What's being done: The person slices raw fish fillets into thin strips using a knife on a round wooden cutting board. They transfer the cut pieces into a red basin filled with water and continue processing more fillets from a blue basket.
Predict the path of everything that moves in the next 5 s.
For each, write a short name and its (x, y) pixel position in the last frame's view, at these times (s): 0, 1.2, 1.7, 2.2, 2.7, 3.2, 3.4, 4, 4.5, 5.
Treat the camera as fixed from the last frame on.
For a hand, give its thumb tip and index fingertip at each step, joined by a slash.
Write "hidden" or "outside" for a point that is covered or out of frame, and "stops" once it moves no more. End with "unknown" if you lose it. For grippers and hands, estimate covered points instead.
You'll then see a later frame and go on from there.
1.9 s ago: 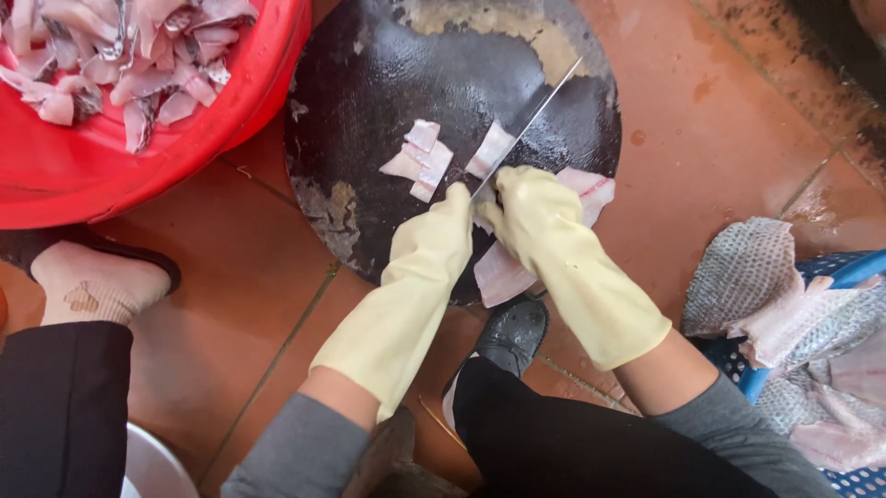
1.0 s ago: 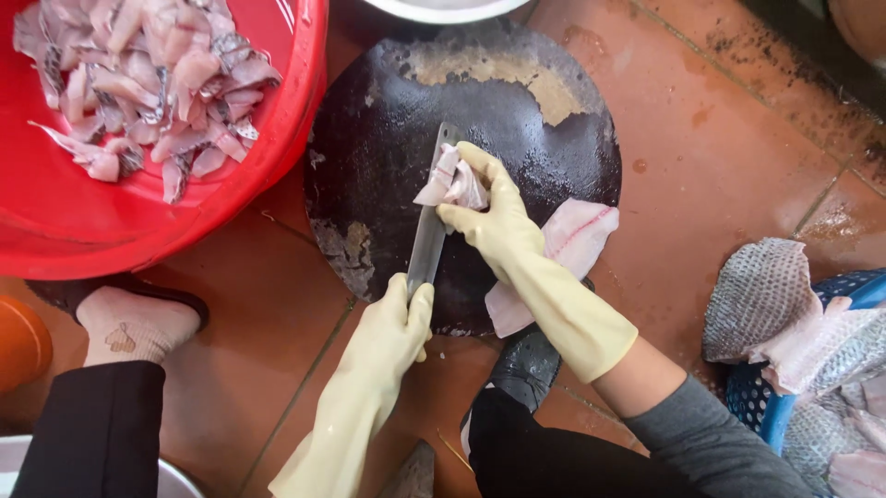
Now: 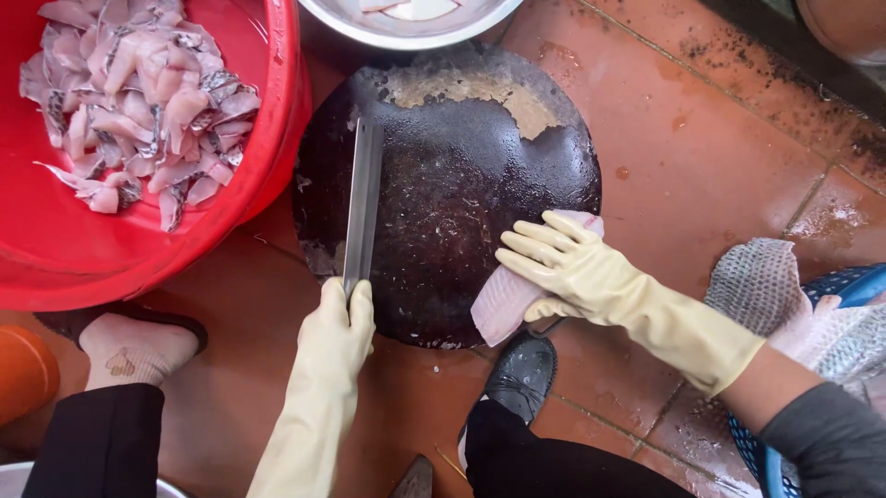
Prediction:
steel cleaver knife: (361, 221) (468, 187) (423, 243) (483, 179) (455, 265) (444, 266) (462, 266) (443, 272) (516, 205) (453, 255)
small pink fish fillet: (529, 282) (480, 229) (469, 236) (493, 241) stops
left hand: (376, 290)/(364, 304) (428, 258)/(415, 265) (388, 320)/(375, 311) (443, 257)/(435, 250) (407, 350)/(415, 330) (423, 317)/(417, 311) (414, 358)/(412, 340) (419, 359)/(416, 357) (471, 277)/(464, 277) (426, 339)/(407, 333)
right hand: (526, 324)/(504, 255) (467, 244)/(475, 216) (477, 235)/(482, 206) (482, 239)/(486, 208) (485, 221)/(502, 215) (496, 251)/(508, 210) (492, 252)/(505, 208) (514, 258)/(524, 216) (513, 257)/(521, 219) (530, 261)/(536, 224)

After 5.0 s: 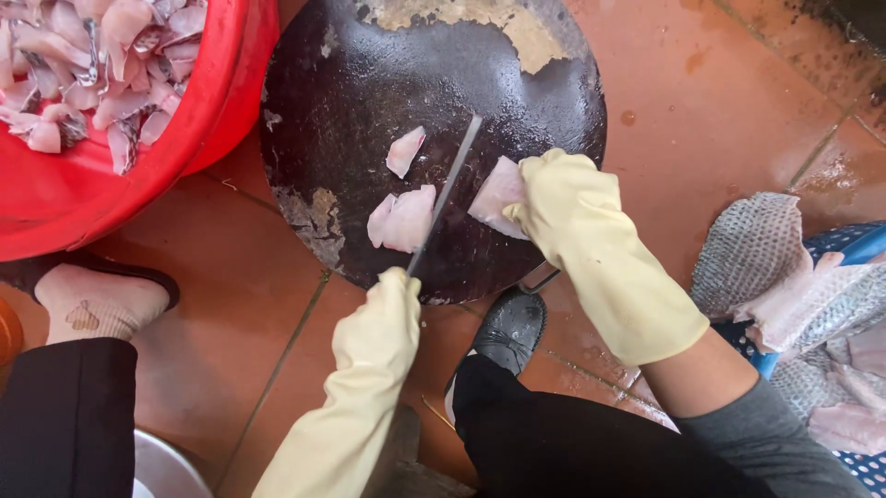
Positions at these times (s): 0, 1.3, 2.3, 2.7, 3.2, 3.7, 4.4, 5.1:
steel cleaver knife: (440, 205) (541, 146) (541, 180) (502, 241) (526, 203) (515, 238) (483, 233) (609, 153)
left hand: (411, 293)/(391, 287) (475, 233)/(477, 226) (479, 259)/(478, 253) (457, 319)/(443, 309) (475, 272)/(471, 272) (461, 312)/(450, 309) (448, 308)/(431, 308) (536, 229)/(532, 221)
right hand: (524, 211)/(532, 171) (530, 206)/(547, 180) (540, 211)/(561, 180) (551, 217)/(572, 184) (555, 218)/(573, 181) (560, 222)/(577, 184) (578, 219)/(589, 187) (574, 222)/(585, 211)

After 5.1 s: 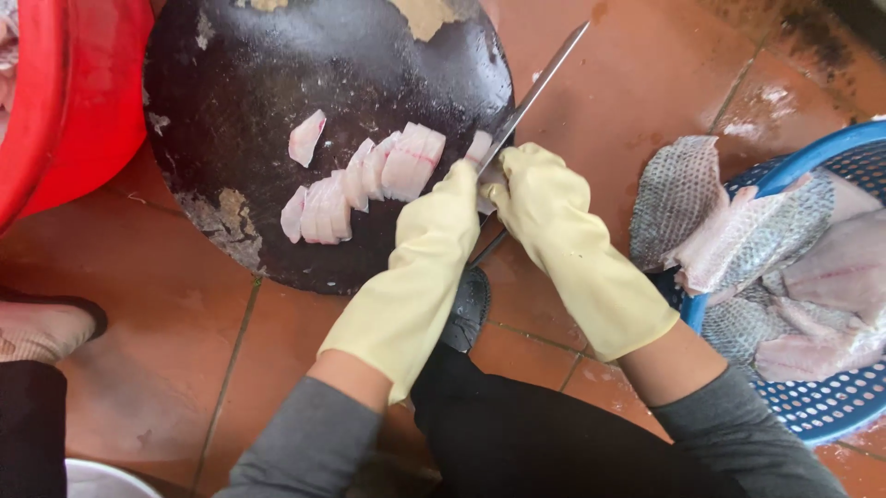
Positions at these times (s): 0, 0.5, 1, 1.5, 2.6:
steel cleaver knife: (519, 113) (441, 207) (525, 128) (394, 231) (380, 76)
small pink fish fillet: (485, 169) (485, 169) (485, 169) (485, 169) (403, 162)
left hand: (459, 201)/(456, 194) (408, 292)/(393, 288) (469, 201)/(458, 201) (380, 307)/(363, 302) (406, 204)/(391, 190)
right hand: (493, 189)/(504, 175) (500, 203)/(516, 177) (498, 189)/(514, 182) (461, 186)/(470, 166) (364, 135)/(377, 80)

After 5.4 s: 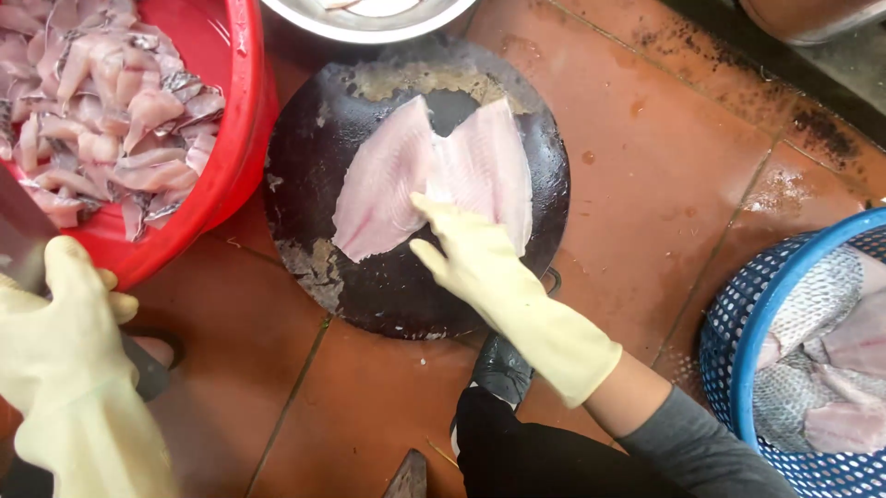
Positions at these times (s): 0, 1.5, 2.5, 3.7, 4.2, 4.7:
steel cleaver knife: (21, 235) (378, 190) (414, 212) (417, 202) (429, 181) (403, 212)
left hand: (65, 254)/(91, 280) (371, 272)/(363, 262) (378, 261)/(363, 273) (394, 268)/(374, 266) (406, 248)/(392, 252) (385, 276)/(368, 287)
right hand: (420, 236)/(421, 191) (442, 170)/(454, 140) (454, 168)/(461, 160) (466, 162)/(470, 156) (470, 145)/(470, 136) (494, 176)/(526, 164)

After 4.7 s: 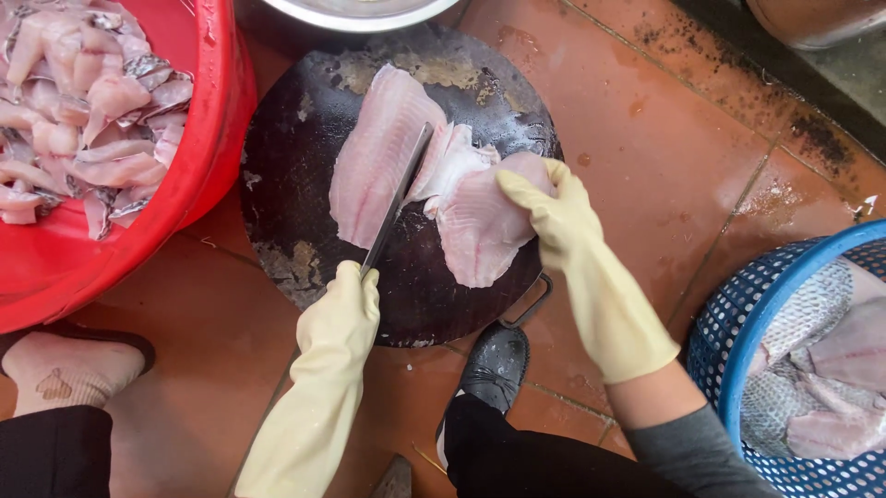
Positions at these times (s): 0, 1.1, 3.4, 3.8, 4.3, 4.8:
steel cleaver knife: (392, 210) (457, 252) (442, 232) (439, 241) (499, 159) (450, 209)
large butterflied fish fillet: (432, 177) (388, 151) stops
pink fish fillet half: (487, 219) (505, 243) (810, 331) stops
pink fish belly strip: hidden (497, 197) (497, 197) (494, 207) (493, 204) (454, 250)
left hand: (373, 278)/(355, 289) (425, 305)/(405, 304) (406, 307)/(388, 302) (409, 301)/(388, 304) (441, 237)/(430, 226) (416, 284)/(400, 288)
right hand: (490, 179)/(523, 164) (517, 220)/(564, 187) (529, 199)/(547, 165) (507, 200)/(523, 172) (504, 194)/(516, 182) (457, 242)/(468, 208)

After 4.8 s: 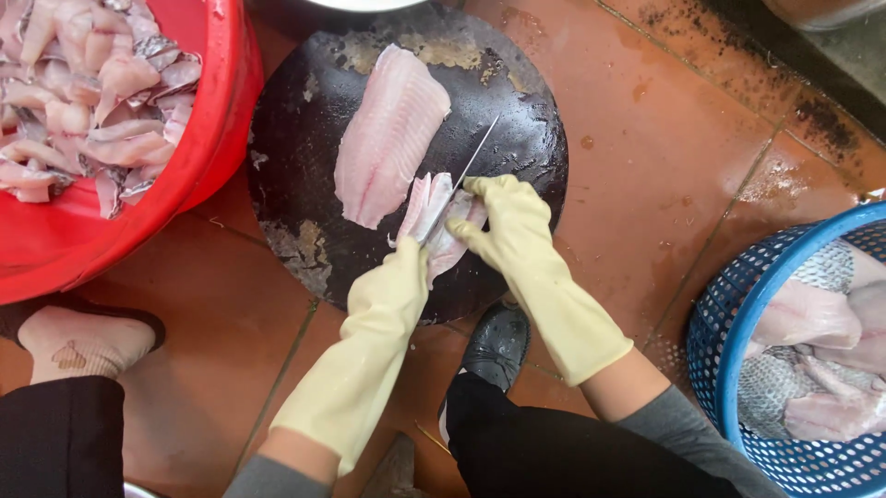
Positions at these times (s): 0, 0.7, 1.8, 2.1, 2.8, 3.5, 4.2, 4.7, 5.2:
steel cleaver knife: (451, 194) (411, 249) (433, 219) (449, 234) (445, 239) (492, 216) (316, 201) (471, 279) (439, 208)
pink fish belly strip: (454, 232) (512, 236) (477, 221) (477, 217) (477, 217) (469, 221) (456, 221) stops
white-edged fish belly strip: (422, 208) (412, 212) (399, 187) (399, 187) (399, 187) (399, 187) (391, 174) (575, 124) (479, 195)
left hand: (418, 268)/(402, 272) (395, 317)/(379, 313) (403, 294)/(389, 293) (407, 306)/(388, 297) (400, 313)/(393, 302) (457, 282)/(445, 279) (342, 295)/(336, 308) (414, 369)/(422, 349) (409, 289)/(398, 283)
right hand: (458, 225)/(468, 192) (511, 233)/(500, 207) (493, 236)/(507, 234) (498, 227)/(512, 210) (520, 247)/(535, 233) (496, 264)/(513, 260) (368, 211)/(388, 147) (561, 135)/(570, 94) (497, 208)/(507, 183)

